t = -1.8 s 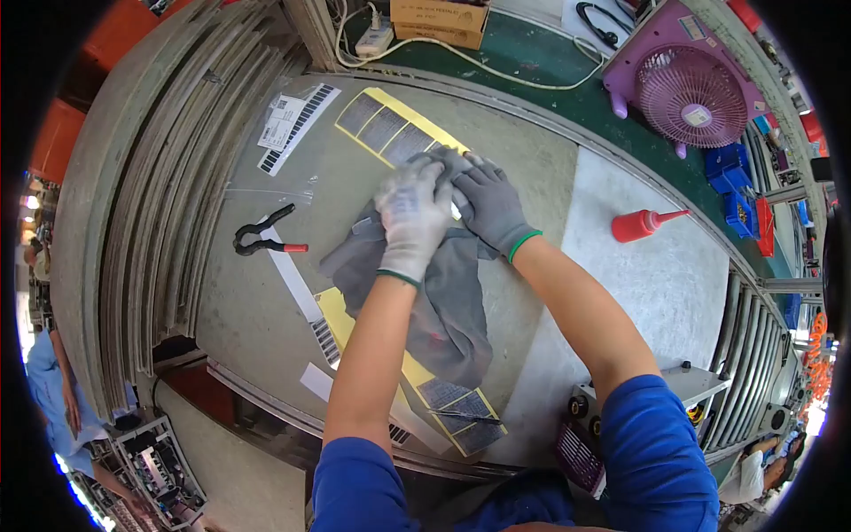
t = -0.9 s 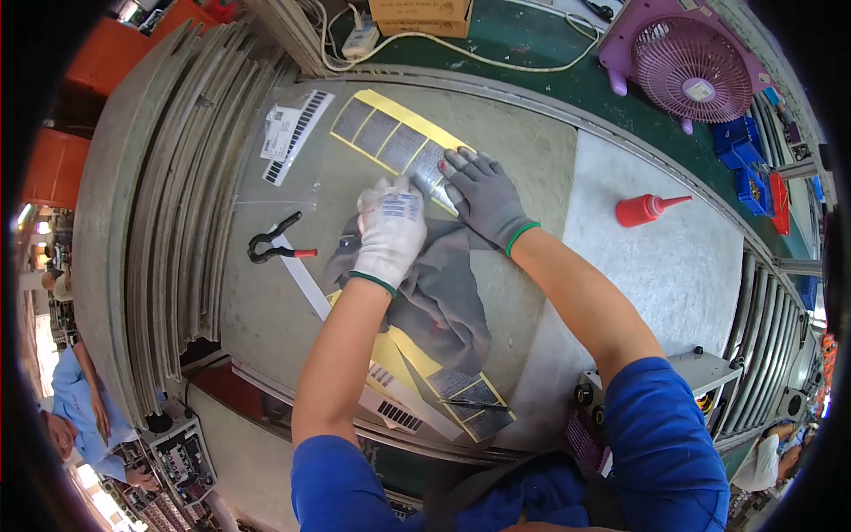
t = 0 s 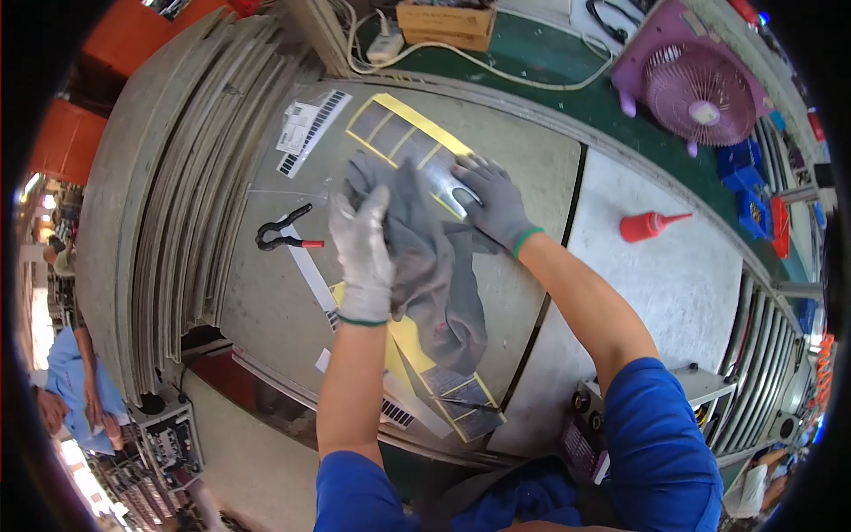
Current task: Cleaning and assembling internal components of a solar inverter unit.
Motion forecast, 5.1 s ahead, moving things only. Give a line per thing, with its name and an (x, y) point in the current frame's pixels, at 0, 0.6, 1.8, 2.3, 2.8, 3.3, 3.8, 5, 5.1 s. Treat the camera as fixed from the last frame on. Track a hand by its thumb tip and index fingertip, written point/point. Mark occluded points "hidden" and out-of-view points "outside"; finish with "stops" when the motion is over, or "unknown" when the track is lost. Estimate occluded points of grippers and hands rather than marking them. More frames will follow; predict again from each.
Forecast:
gray cloth rag: (428, 259) (494, 213) (504, 226) (506, 219) (508, 217) (507, 218) (508, 230) (527, 236) (544, 234)
left hand: (380, 185)/(362, 160) (412, 152)/(404, 125) (417, 152)/(408, 125) (416, 151)/(408, 123) (416, 150)/(407, 124) (417, 150)/(408, 124) (416, 151)/(406, 125) stops
right hand: (462, 193)/(458, 168) (417, 172)/(429, 158) (438, 194)/(448, 190) (433, 176)/(446, 168) (425, 170)/(439, 166) (429, 178)/(440, 173) (442, 185)/(454, 180) (488, 192)/(494, 187) (519, 183)/(530, 178)

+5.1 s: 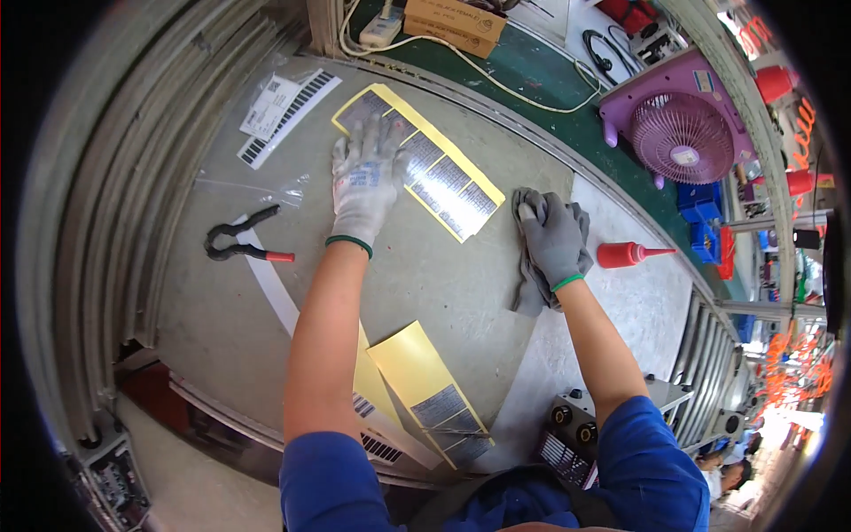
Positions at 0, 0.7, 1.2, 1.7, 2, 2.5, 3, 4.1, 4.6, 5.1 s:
gray cloth rag: (540, 259) (537, 256) (544, 254) (544, 253) (544, 250) (544, 254) (547, 256) (519, 219) (513, 229) (463, 94)
yellow sheet of silver labels: (422, 157) (412, 173) (366, 184) (419, 180) (413, 182) (320, 192) (311, 131) (319, 225) stops
yellow sheet of silver labels: hidden hidden (491, 156) (491, 156) (441, 170) (357, 238) (357, 238) (320, 228) hidden hidden
left hand: (401, 157)/(394, 124) (386, 180)/(426, 135) (362, 175)/(387, 164) (414, 169)/(434, 155) (403, 178)/(429, 152) (321, 188)/(331, 181) (310, 146)/(335, 125) (324, 236)/(347, 204) (500, 176)/(498, 161) (448, 158)/(436, 117)
right hand: (521, 206)/(529, 201) (515, 206)/(524, 207) (517, 202)/(524, 202) (516, 205)/(521, 206) (515, 204)/(520, 204) (520, 199)/(525, 202) (520, 199)/(530, 199) (506, 123)/(505, 110) (707, 388)/(710, 366) (653, 499)/(652, 498)

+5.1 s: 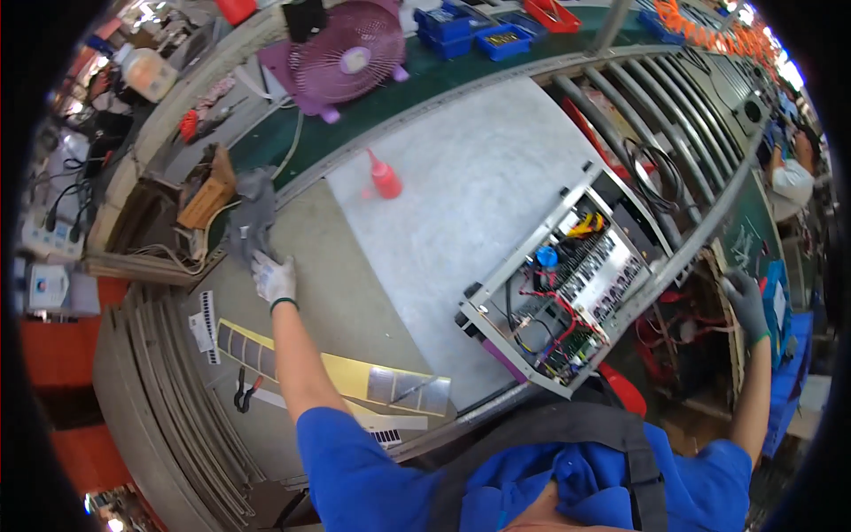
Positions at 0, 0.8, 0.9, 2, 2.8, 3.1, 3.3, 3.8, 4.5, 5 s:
gray cloth rag: (250, 219) (305, 249) (305, 249) (305, 249) (305, 249) (305, 249) (305, 249) (331, 225) (318, 228) (303, 267)
red squeeze bottle: (384, 178) (390, 181) (387, 185) (361, 216) (337, 232) (403, 187) (437, 171) (362, 247) (405, 217) (561, 195)
open metal inverter chassis: (565, 283) (565, 283) (565, 283) (532, 295) (552, 290) (561, 280) stops
left hand: (282, 250)/(256, 242) (402, 175)/(376, 172) (397, 177)/(375, 180) (433, 335)/(418, 322) (350, 236)/(339, 213) (409, 204)/(406, 174) (375, 212)/(344, 195) (315, 250)/(310, 237) (276, 245)/(269, 238) (385, 286)/(363, 269)
right hand: (725, 284)/(725, 282) (716, 281)/(714, 276) (717, 282)/(715, 277) (657, 245)/(656, 219) (574, 231)/(557, 193) (475, 197)/(462, 158) (450, 182)/(444, 172) (374, 245)/(379, 238) (418, 240)/(431, 220) (578, 199)/(552, 198)

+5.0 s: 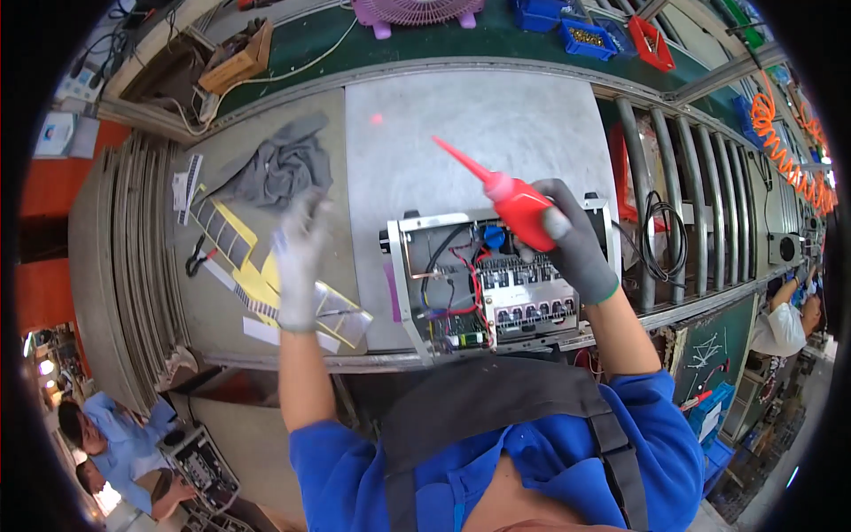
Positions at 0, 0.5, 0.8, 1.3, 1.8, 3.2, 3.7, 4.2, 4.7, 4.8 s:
red squeeze bottle: (519, 206) (782, 283) (562, 279) (452, 279) (450, 287) (474, 255) (488, 243) (472, 238) (441, 237) (443, 236)
left hand: (337, 220)/(324, 196) (447, 322)/(435, 292) (416, 269)/(364, 239) (414, 270)/(370, 236) (419, 273)/(372, 239) (401, 268)/(368, 244) (400, 277)/(370, 252) (400, 279)/(371, 253) (409, 281)/(374, 253) (409, 282)/(374, 252)
right hand: (539, 216)/(521, 202) (764, 269)/(753, 237) (571, 272)/(595, 254) (451, 266)/(474, 257) (444, 275)/(463, 271) (468, 251)/(484, 235) (487, 260)/(510, 254) (470, 259)/(489, 254) (451, 250)/(463, 246) (453, 250)/(466, 246)

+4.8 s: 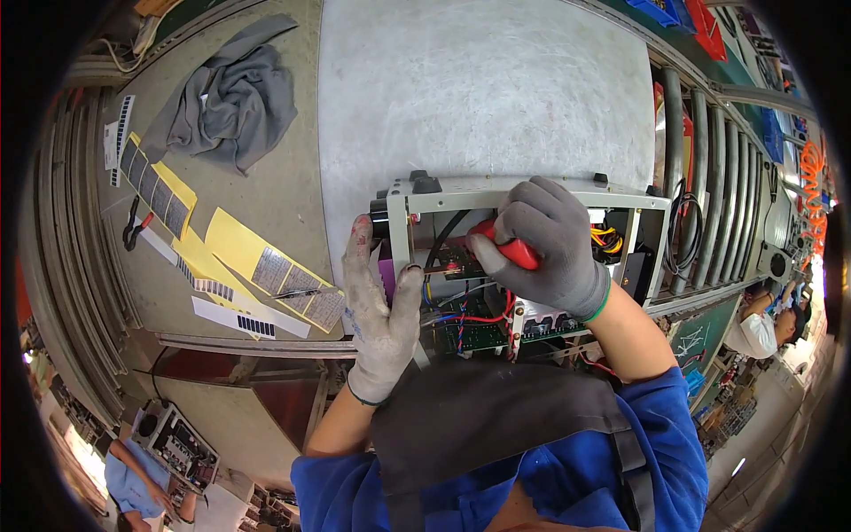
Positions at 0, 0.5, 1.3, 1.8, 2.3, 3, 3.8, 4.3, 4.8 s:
red squeeze bottle: (503, 245) (503, 246) (670, 264) (658, 275) (659, 313) (679, 302) (690, 284) (707, 271) (638, 331)
open metal inverter chassis: (525, 273) (520, 272) (522, 268) (521, 267) (517, 271) (520, 271) (534, 270) (551, 270) (544, 284)
left hand: (412, 271)/(360, 221) (410, 269)/(358, 223) (542, 228)/(545, 150) (547, 211)/(550, 143) (542, 200)/(543, 142) (537, 215)/(536, 142) (571, 228)/(596, 161) (599, 214)/(598, 160) (609, 210)/(591, 168)
right hand: (487, 237)/(515, 242) (481, 239)/(503, 239) (683, 248)/(691, 265) (669, 256)/(677, 280) (670, 291)/(680, 314) (691, 281)/(694, 303) (704, 267)/(705, 283) (717, 284)/(700, 259) (631, 327)/(644, 342)

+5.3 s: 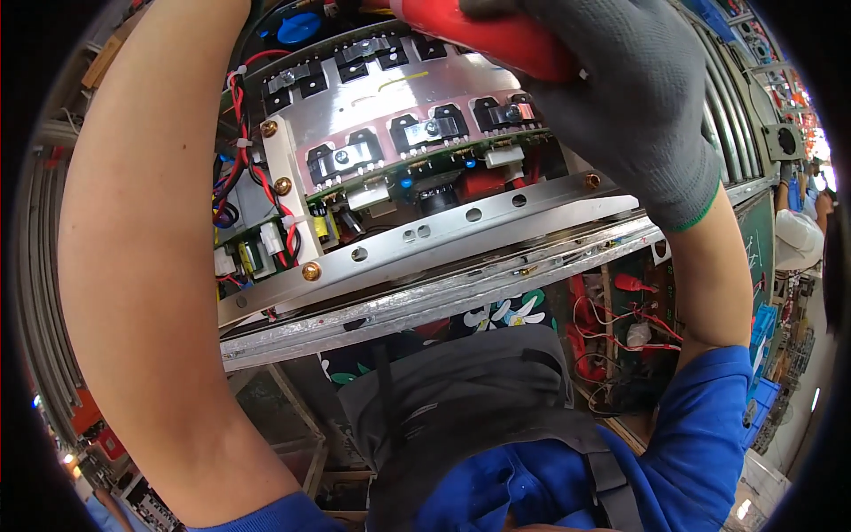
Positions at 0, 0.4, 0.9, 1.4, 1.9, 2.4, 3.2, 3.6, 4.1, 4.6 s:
red squeeze bottle: (485, 29) (514, 28) (543, 20) (618, 17) (465, 329) (256, 349) (377, 242) (354, 268) (553, 186) (509, 229)
open metal inverter chassis: (372, 126) (376, 124) (378, 122) (351, 121) (340, 102) stops
left hand: outside outside outside outside (124, 215)/(99, 161) (180, 357)/(168, 326) (169, 255)/(158, 199) (215, 277)/(200, 207) (228, 263)/(230, 235) (232, 250)/(244, 209)
right hand: (476, 53)/(499, 1) (522, 44)/(530, 5) (568, 63)/(565, 7) (634, 40)/outside (472, 373)/(582, 257) (282, 367)/(230, 354) (404, 272)/(426, 160) (358, 300)/(377, 192) (560, 269)/(636, 98) (479, 248)/(576, 152)

